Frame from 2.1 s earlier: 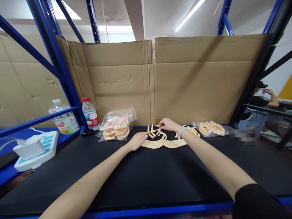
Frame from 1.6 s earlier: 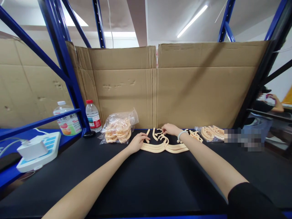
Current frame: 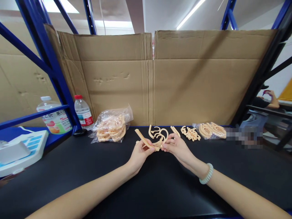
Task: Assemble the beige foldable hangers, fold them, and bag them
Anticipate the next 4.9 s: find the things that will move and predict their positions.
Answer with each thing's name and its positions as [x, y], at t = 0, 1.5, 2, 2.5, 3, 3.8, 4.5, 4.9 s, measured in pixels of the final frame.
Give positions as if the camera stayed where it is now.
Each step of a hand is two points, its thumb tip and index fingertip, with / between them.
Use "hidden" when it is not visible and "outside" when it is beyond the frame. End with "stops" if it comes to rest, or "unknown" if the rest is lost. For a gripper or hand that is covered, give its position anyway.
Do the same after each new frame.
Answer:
beige hanger arm: [144, 139] [148, 147] [146, 141] stops
beige hanger hook: [165, 133] [165, 139] [164, 139] [161, 138] [159, 139] [154, 139] [156, 140] [154, 138]
beige hanger arm: [174, 131] [174, 131] [174, 131] [174, 131] [174, 130] [168, 131] [165, 137] [164, 137]
left hand: [156, 149]/[151, 145] [162, 154]/[154, 154] [160, 151]/[153, 148] [161, 150]/[155, 147] [162, 150]/[156, 147] [162, 151]/[155, 145] [163, 152]/[155, 147] [161, 149]/[153, 146]
right hand: [162, 144]/[167, 139] [161, 151]/[163, 150] [158, 148]/[160, 148] [173, 132]/[171, 128] [174, 134]/[173, 136] [166, 141]/[165, 134] [161, 150]/[160, 146] [160, 151]/[163, 149]

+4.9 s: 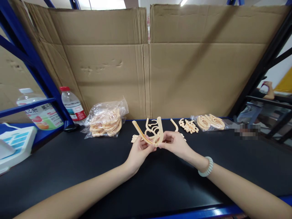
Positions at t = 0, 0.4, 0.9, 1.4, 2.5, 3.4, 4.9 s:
beige hanger arm: [141, 134] [142, 133] [132, 126] [142, 136] [147, 138] stops
beige hanger hook: [151, 133] [154, 128] [147, 117] [158, 124] [158, 128] stops
beige hanger arm: [161, 131] [165, 130] [165, 133] [171, 137] [172, 136] stops
left hand: [158, 144]/[150, 140] [157, 143]/[149, 138] [146, 130]/[139, 129] [139, 138]/[138, 135] [140, 145]/[139, 143] [139, 144]/[141, 141] [138, 146]/[143, 145]
right hand: [157, 145]/[160, 144] [156, 143]/[160, 141] [173, 134]/[174, 131] [180, 143]/[182, 142] [182, 143]/[184, 141] [182, 141]/[184, 139] [185, 138]/[185, 138]

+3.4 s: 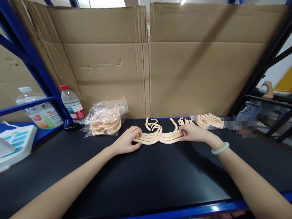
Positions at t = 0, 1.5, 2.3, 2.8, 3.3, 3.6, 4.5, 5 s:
beige hanger arm: [146, 124] [146, 124] [146, 124] [142, 124] [135, 124] [132, 124] [149, 127] [143, 142]
beige hanger hook: [154, 121] [154, 121] [154, 121] [150, 122] [150, 121] [149, 120] [161, 127] [168, 131]
left hand: [139, 143]/[141, 139] [138, 144]/[143, 143] [144, 132]/[148, 125] [141, 127]/[145, 125] [132, 129]/[138, 129] [134, 129]/[136, 131] [149, 137]/[150, 129] [156, 145]/[152, 141]
right hand: [182, 140]/[183, 138] [184, 137]/[185, 137] [163, 124]/[161, 125] [147, 125]/[149, 124] [151, 122]/[151, 121] [148, 120]/[150, 120] [162, 136]/[163, 133] [161, 141]/[162, 139]

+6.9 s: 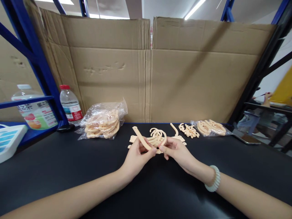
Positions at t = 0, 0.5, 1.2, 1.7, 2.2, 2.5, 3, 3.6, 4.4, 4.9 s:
beige hanger arm: [143, 141] [142, 140] [139, 139] [139, 138] [140, 139] [141, 140] [143, 139] [142, 140] [140, 140] [134, 131]
beige hanger hook: [163, 135] [160, 136] [159, 135] [159, 135] [156, 133] [156, 133] [158, 135] [157, 135] [153, 133] [147, 121]
beige hanger arm: [176, 130] [176, 128] [177, 122] [166, 127] [171, 133] [168, 134] [168, 137] [166, 137] [166, 135] [170, 135]
left hand: [159, 149]/[151, 143] [160, 149]/[151, 145] [157, 146]/[149, 143] [157, 147]/[148, 141] [158, 149]/[148, 142] [159, 150]/[149, 143] [159, 150]/[151, 143] [160, 151]/[151, 144] [160, 150]/[149, 143] [149, 137]/[141, 135]
right hand: [158, 147]/[161, 150] [178, 132]/[172, 134] [179, 120]/[177, 120] [173, 130]/[171, 130] [162, 145]/[162, 141] [161, 146]/[161, 144] [159, 150]/[159, 147] [159, 151]/[159, 147] [158, 149]/[161, 147] [171, 139]/[172, 134]

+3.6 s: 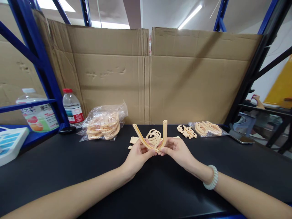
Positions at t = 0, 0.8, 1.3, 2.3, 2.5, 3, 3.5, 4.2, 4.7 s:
beige hanger arm: hidden hidden hidden [147, 140] [147, 140] [140, 138] [142, 132] stops
beige hanger hook: [154, 129] [154, 129] [154, 129] [154, 129] [154, 129] [154, 130] [154, 124] stops
beige hanger arm: [170, 139] [170, 139] [170, 139] [170, 139] [170, 139] [170, 138] [168, 132] stops
beige hanger arm: [142, 139] [141, 139] [134, 132] [146, 153] [146, 153] [144, 151] [144, 139] [142, 139] [145, 139]
beige hanger hook: [156, 134] [152, 133] [147, 122] [158, 138] [158, 138] [157, 137] [156, 129] stops
beige hanger arm: [165, 137] [165, 134] [168, 135] [171, 151] [171, 151] [173, 150] [169, 140] stops
stack of beige hangers: [156, 142] [156, 142] [156, 142] [156, 142] [156, 142] [158, 144] [156, 135] stops
left hand: [159, 149]/[150, 144] [159, 149]/[148, 143] [149, 137]/[141, 135] [134, 152]/[134, 151] [131, 150]/[135, 148] [154, 159]/[150, 142] [153, 144]/[149, 133] [151, 143]/[148, 131] [137, 145]/[142, 138]
right hand: [158, 150]/[158, 146] [157, 148]/[160, 146] [170, 138]/[170, 133] [180, 153]/[181, 149] [181, 152]/[181, 147] [163, 149]/[164, 137] [160, 137]/[161, 130] [160, 136]/[160, 128] [178, 136]/[181, 142]

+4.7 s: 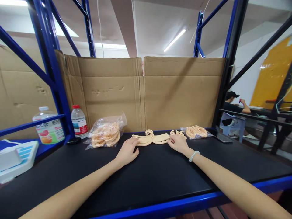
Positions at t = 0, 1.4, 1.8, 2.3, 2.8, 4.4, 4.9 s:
right hand: [170, 139]/[172, 144] [165, 145]/[173, 147] stops

